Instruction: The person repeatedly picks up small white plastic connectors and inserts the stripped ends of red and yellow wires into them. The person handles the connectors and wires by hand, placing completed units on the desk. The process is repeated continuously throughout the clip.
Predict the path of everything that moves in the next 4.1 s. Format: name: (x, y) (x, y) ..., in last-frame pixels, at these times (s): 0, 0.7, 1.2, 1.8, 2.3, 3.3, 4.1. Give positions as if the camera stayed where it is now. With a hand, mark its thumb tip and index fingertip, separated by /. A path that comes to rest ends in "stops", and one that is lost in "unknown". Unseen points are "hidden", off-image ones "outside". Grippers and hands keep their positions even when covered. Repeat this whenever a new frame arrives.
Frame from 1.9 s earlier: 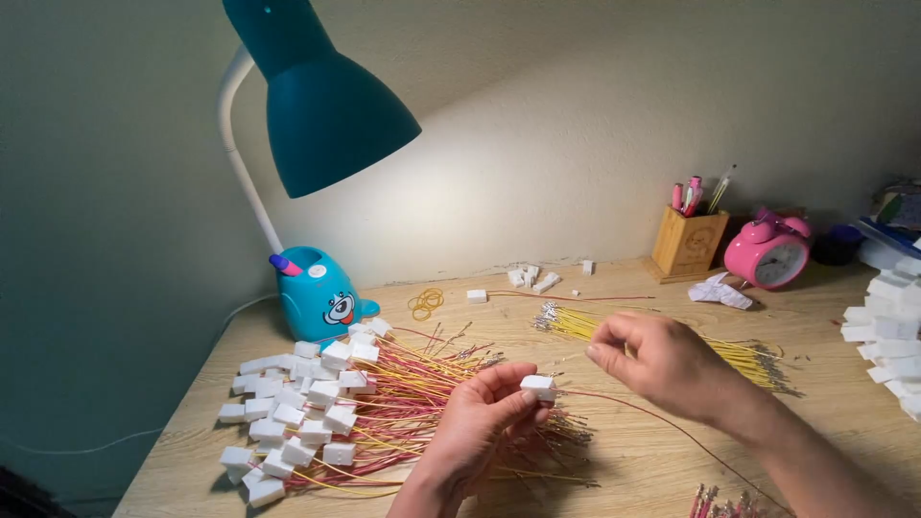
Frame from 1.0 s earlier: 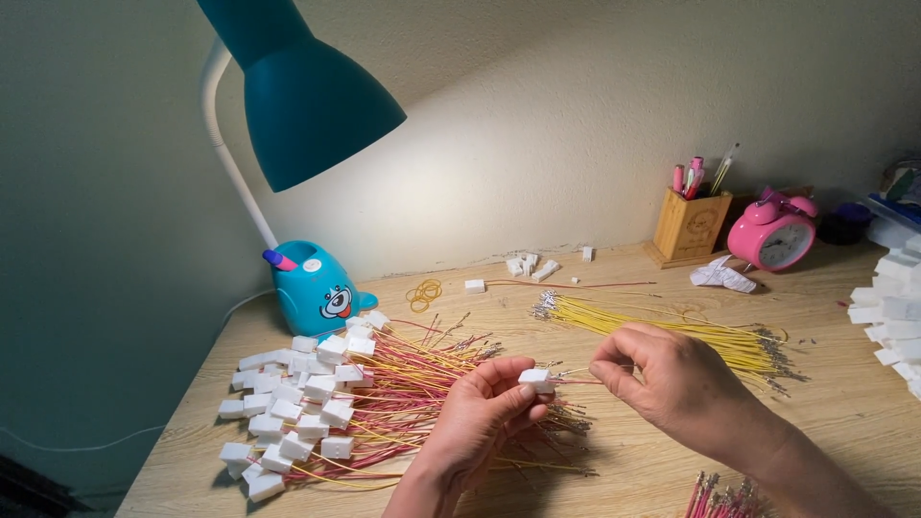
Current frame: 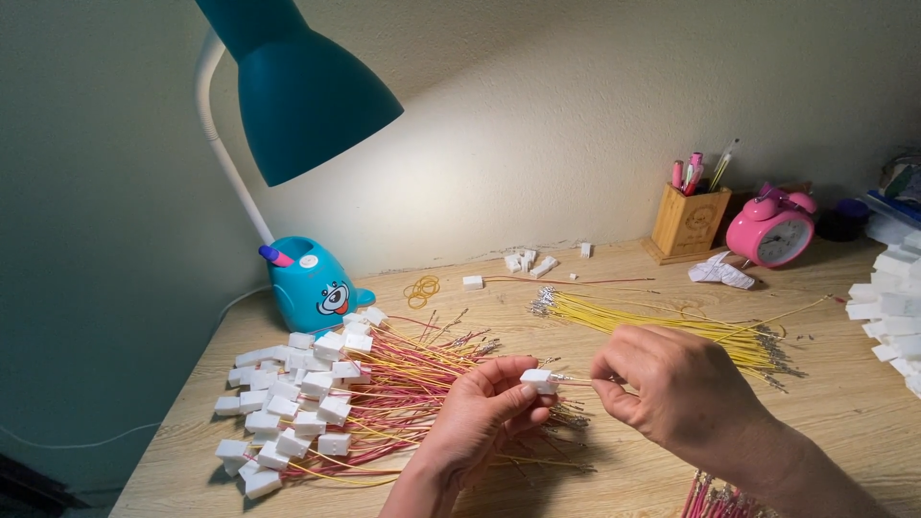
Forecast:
yellow wire: (581, 378) (575, 381) (577, 384) (598, 392) stops
left hand: (534, 387)/(533, 367) (540, 394)/(540, 370) (547, 394)/(547, 378) (549, 392)/(548, 383) (547, 391)/(549, 375) stops
right hand: (607, 376)/(615, 387) (593, 381)/(598, 386) (586, 383)/(595, 388) (576, 392)/(588, 401) stops

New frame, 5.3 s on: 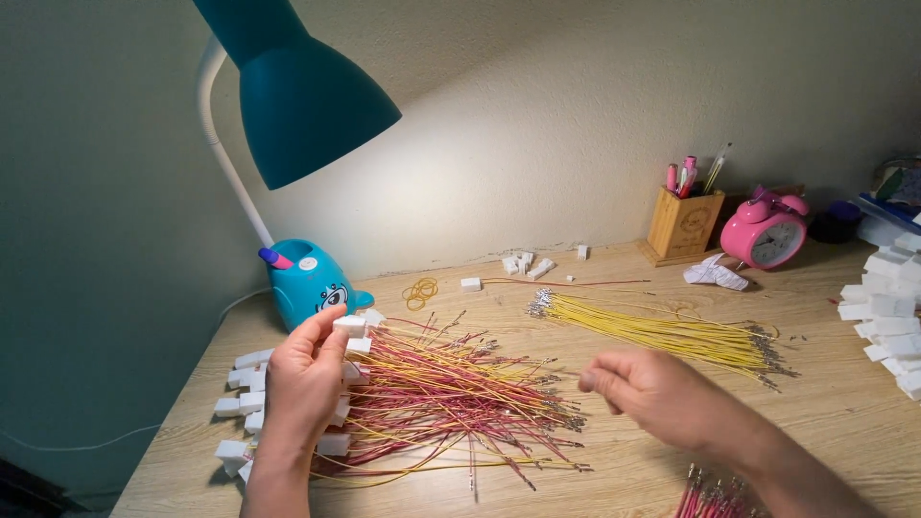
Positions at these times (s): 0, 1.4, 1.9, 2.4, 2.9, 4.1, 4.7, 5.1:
white connector with red wire: hidden outside (596, 498) (582, 467) (537, 422) (553, 376) (531, 381) (544, 391)
white connector with red wire: hidden outside (601, 504) (573, 512) (561, 474) stops
left hand: (342, 331)/(347, 306) (551, 407)/(560, 379) (581, 508)/(606, 472) (579, 470)/(588, 465) (541, 438)/(549, 414) (535, 370)/(539, 367) (528, 381)/(529, 369) (540, 392)/(542, 378)
right hand: (583, 378)/(593, 408) outside (665, 454)/(658, 451) (669, 396)/(659, 395) (670, 443)/(669, 448) (579, 363)/(564, 366) (658, 374)/(654, 381) (569, 319)/(570, 325)

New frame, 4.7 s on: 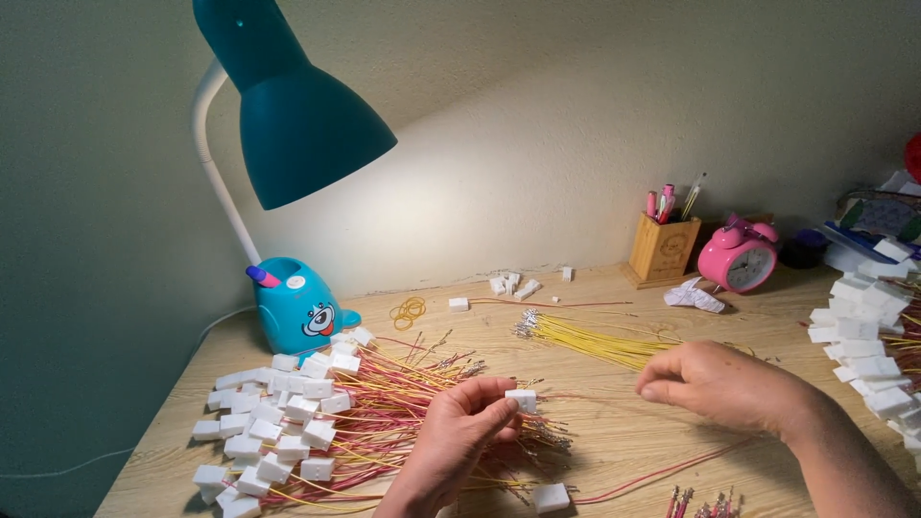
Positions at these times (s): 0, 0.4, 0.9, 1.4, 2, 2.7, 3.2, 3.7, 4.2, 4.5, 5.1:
white connector with red wire: (521, 401) (534, 411) (534, 413) (537, 411) (538, 411) (541, 408) (526, 393) (536, 407) stops
yellow wire: hidden hidden hidden (565, 304) (568, 303) (640, 210) (566, 372) (563, 396) (573, 393) (570, 395) (576, 400)
left hand: (518, 401)/(519, 389) (530, 412)/(532, 398) (532, 411)/(533, 401) (535, 412)/(536, 401) (536, 412)/(537, 401) (536, 409)/(538, 401) (522, 390)/(528, 376) (529, 392)/(532, 398) (526, 395)/(527, 391) (526, 399)/(531, 387) (528, 410)/(534, 386)
right hand: (644, 394)/(641, 400) (557, 339)/(558, 345) (562, 331)/(566, 342) (574, 311)/(580, 323) (578, 312)/(578, 320) (660, 217)/(665, 215) (582, 378)/(583, 374) (573, 396)/(573, 392) (588, 392)/(591, 398) (584, 395)/(587, 402) (591, 397)/(598, 408)

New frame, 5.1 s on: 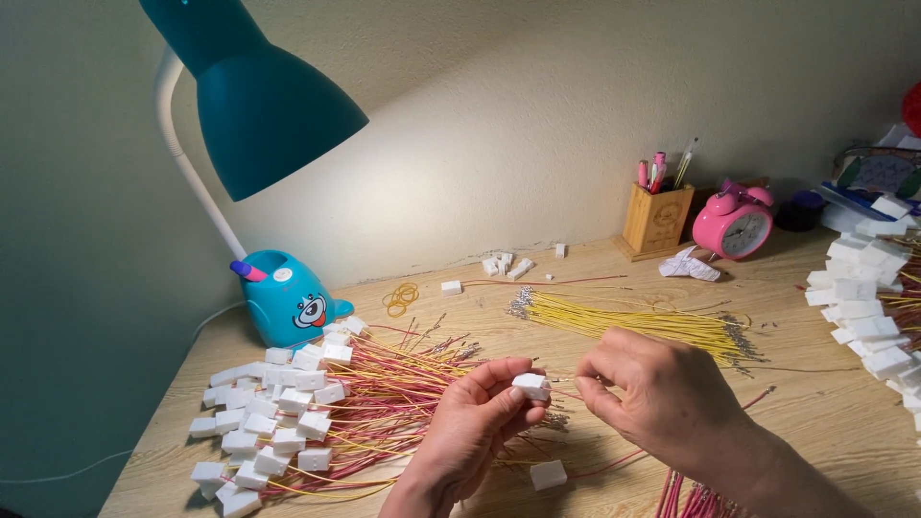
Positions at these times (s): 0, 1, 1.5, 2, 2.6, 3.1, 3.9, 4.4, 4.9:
white connector with red wire: (531, 386) (542, 392) (541, 391) (543, 390) (534, 382) (541, 385) (333, 357) (306, 367) hidden
white connector with red wire: (547, 475) (547, 475) (547, 475) (547, 475) (547, 475) (547, 475) (547, 475) (553, 475) (538, 438)
yellow wire: (570, 378) (565, 388) (565, 389) (566, 387) (560, 381) (566, 382) (436, 385) hidden hidden
left hand: (523, 390)/(529, 367) (534, 397)/(538, 375) (533, 395)/(538, 373) (536, 393)/(541, 372) (527, 385)/(532, 362) (534, 389)/(539, 367) (319, 360)/(333, 340) (303, 366)/(310, 347) (489, 381)/(504, 363)
right hand: (585, 374)/(592, 384) (573, 388)/(579, 396) (570, 387)/(578, 398) (571, 384)/(578, 393) (562, 389)/(575, 396) (571, 385)/(579, 394) (581, 414)/(573, 401) (604, 482)/(613, 476) (594, 446)/(613, 443)

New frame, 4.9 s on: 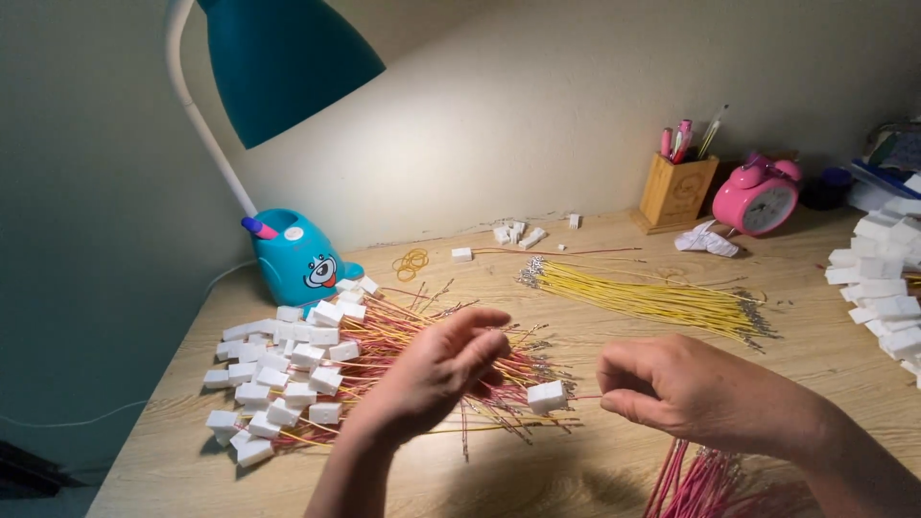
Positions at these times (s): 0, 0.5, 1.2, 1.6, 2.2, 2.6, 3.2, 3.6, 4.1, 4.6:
white connector with red wire: (547, 396) (537, 339) (557, 342) (557, 352) (561, 377) stops
yellow wire: hidden hidden hidden hidden hidden hidden (584, 247) (585, 270) (593, 282) (607, 269)
left hand: (500, 339)/(514, 324) (540, 353)/(540, 321) (533, 338)/(547, 323) (548, 357)/(553, 338) (554, 375)/(561, 359) (552, 378)/(560, 361) (556, 376)/(564, 360) (555, 376)/(564, 360) (560, 378)/(567, 361) (555, 374)/(562, 355)
right hand: (602, 406)/(621, 404) (615, 348)/(614, 345) (603, 340)/(604, 336) (601, 355)/(603, 359) (562, 292)/(562, 296) (571, 285)/(574, 299) (598, 245)/(593, 256) (599, 277)/(601, 283) (605, 285)/(592, 280) (616, 272)/(612, 273)

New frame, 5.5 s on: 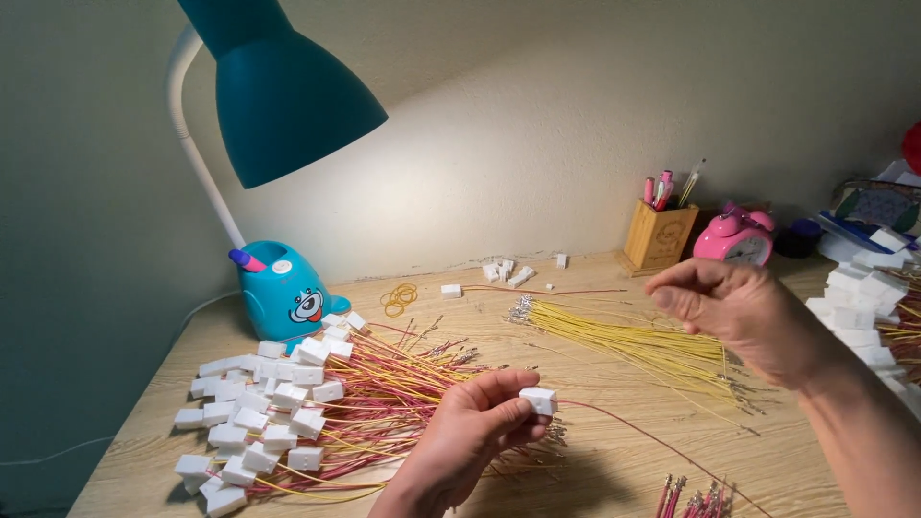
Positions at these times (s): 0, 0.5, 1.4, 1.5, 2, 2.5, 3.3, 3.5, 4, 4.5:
yellow wire: (640, 295) (583, 382) (577, 395) (575, 396) (569, 400) (566, 402) (593, 414) stops
right hand: (661, 305)/(648, 297) (598, 384)/(583, 380) (593, 393)/(597, 399) (597, 391)/(603, 404) (580, 397)/(591, 406) (577, 401)/(583, 412) (578, 425)/(584, 423) (575, 418)/(576, 419) stops

